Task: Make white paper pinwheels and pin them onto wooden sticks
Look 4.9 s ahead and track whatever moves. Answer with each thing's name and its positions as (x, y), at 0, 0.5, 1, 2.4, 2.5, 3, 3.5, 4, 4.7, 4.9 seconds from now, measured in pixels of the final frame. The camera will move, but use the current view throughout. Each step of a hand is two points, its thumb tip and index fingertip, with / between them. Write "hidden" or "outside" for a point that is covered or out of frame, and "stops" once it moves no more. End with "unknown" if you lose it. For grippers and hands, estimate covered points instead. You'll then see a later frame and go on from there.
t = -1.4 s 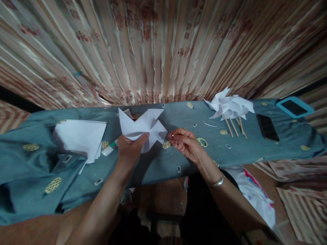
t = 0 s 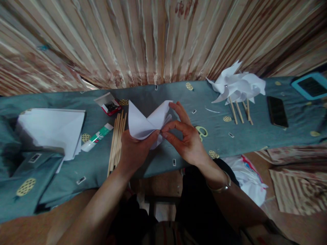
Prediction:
white paper pinwheel: (150, 125) (151, 125) (151, 125) (153, 126) (153, 126) (153, 127) (154, 129) (154, 129) stops
left hand: (159, 132)/(155, 126) (159, 132)/(156, 127) (159, 132)/(157, 126) (162, 133)/(158, 125) (162, 132)/(159, 126) (162, 131)/(159, 126) (161, 132)/(158, 127) (161, 133)/(158, 126) (159, 134)/(157, 130) (159, 135)/(158, 132)
right hand: (164, 133)/(163, 134) (164, 135)/(163, 135) (163, 134)/(164, 133) (162, 136)/(179, 104) (161, 136)/(178, 104) (161, 134)/(176, 106) (161, 134)/(172, 108) (162, 133)/(172, 108) (161, 136)/(171, 111) (161, 135)/(170, 112)

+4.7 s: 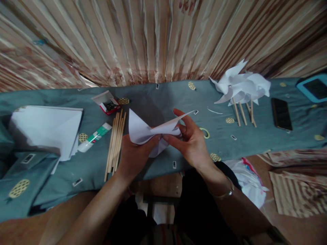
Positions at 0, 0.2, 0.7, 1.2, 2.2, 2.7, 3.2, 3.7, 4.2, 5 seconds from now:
white paper pinwheel: (155, 132) (156, 133) (159, 135) (160, 137) (160, 137) (159, 136) (159, 136) (155, 132) stops
right hand: (162, 138)/(173, 111) (162, 138)/(171, 113) (161, 138)/(171, 114) (161, 137)/(170, 116) (160, 137)/(168, 121) (160, 137)/(167, 122) (160, 137)/(166, 123) (160, 135)/(169, 119) (161, 135)/(168, 119) (160, 137)/(165, 124)

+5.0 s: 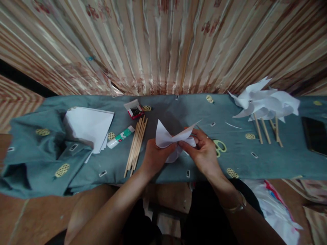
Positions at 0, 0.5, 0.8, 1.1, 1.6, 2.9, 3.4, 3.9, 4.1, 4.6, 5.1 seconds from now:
white paper pinwheel: (174, 139) (182, 135) (179, 136) (178, 137) (180, 136) (205, 147) (203, 146) (202, 144) (202, 144) (205, 147) hidden
wooden stick: hidden hidden hidden hidden (142, 145) (182, 138) (184, 137) (186, 138) (188, 137) (177, 141) (175, 143)
left hand: (179, 144)/(176, 141) (147, 135)/(148, 135) (141, 139)/(142, 139) (141, 140)/(143, 141) (143, 141)/(141, 143) (176, 146)/(175, 143) (173, 145)/(173, 145) (174, 146)/(173, 148) (174, 147)/(172, 147) (171, 145)/(173, 146) (168, 146)/(172, 148)
right hand: (179, 143)/(184, 132) (188, 137)/(193, 127) (186, 140)/(191, 127) (185, 141)/(191, 127) (187, 140)/(192, 127) (214, 149)/(225, 127) (214, 145)/(216, 133) (212, 143)/(213, 133) (210, 143)/(216, 130) (208, 145)/(218, 126) unknown

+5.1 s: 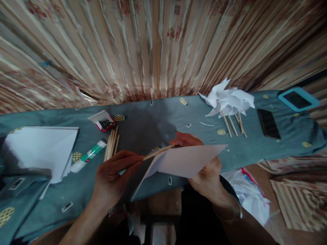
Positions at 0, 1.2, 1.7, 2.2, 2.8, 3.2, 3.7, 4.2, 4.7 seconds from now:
white paper pinwheel: hidden (161, 151) (157, 145) (152, 122) (151, 118) (155, 118) (156, 119) (144, 113) (147, 109)
wooden stick: (149, 157) (146, 158) (144, 157) (141, 156) (145, 155) (148, 154) (151, 154) (146, 148) (148, 146)
metal thumbtack: hidden hidden hidden (153, 121) (152, 117) (156, 118) (157, 118) (145, 112) (147, 108)
left hand: (141, 161)/(146, 163) (141, 164)/(143, 165) (143, 161)/(143, 158) (146, 154)/(144, 147) (150, 152)/(147, 147) (152, 153)/(150, 145) (155, 153)/(152, 145) (150, 149)/(147, 142) (152, 155)/(149, 148)

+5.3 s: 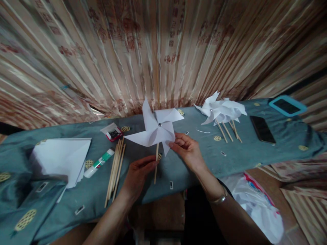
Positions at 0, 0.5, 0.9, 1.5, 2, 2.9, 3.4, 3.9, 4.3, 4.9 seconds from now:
wooden stick: (157, 156) (157, 155) (155, 162) (155, 159) (154, 155) (155, 159) (157, 163) (155, 158) (153, 155) (153, 154)
right hand: (168, 144)/(170, 137) (164, 150)/(166, 143) (164, 151)/(167, 151) (182, 134)/(185, 127) (173, 141)/(175, 135) (159, 152)/(161, 147) (185, 129)/(188, 121) (180, 133)/(184, 125) (174, 138)/(177, 130) (161, 152)/(164, 141)

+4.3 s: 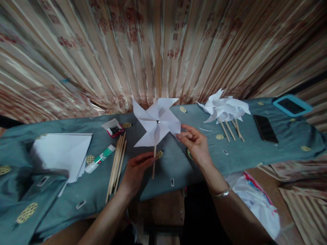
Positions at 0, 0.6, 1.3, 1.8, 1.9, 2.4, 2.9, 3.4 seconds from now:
white paper pinwheel: (157, 122) (157, 121) (161, 124) (164, 115) (172, 111) (220, 101) (216, 106) (213, 108)
wooden stick: (155, 152) (154, 151) (158, 152) (164, 146) (171, 142) (225, 128) stops
metal thumbtack: (158, 122) (157, 121) (162, 123) (164, 114) (173, 110) (219, 100) (212, 105) (210, 108)
left hand: (158, 159)/(155, 154) (158, 158)/(155, 153) (160, 160)/(159, 156) (167, 158)/(164, 152) (167, 158)/(164, 152) (166, 164)/(163, 155) (165, 165)/(163, 158) (159, 173)/(159, 166)
right hand: (177, 135)/(179, 127) (163, 149)/(166, 138) (153, 155)/(156, 154) (160, 145)/(162, 148) (166, 138)/(171, 147) (216, 123)/(222, 129) (216, 124)/(218, 126) (220, 125)/(224, 127)

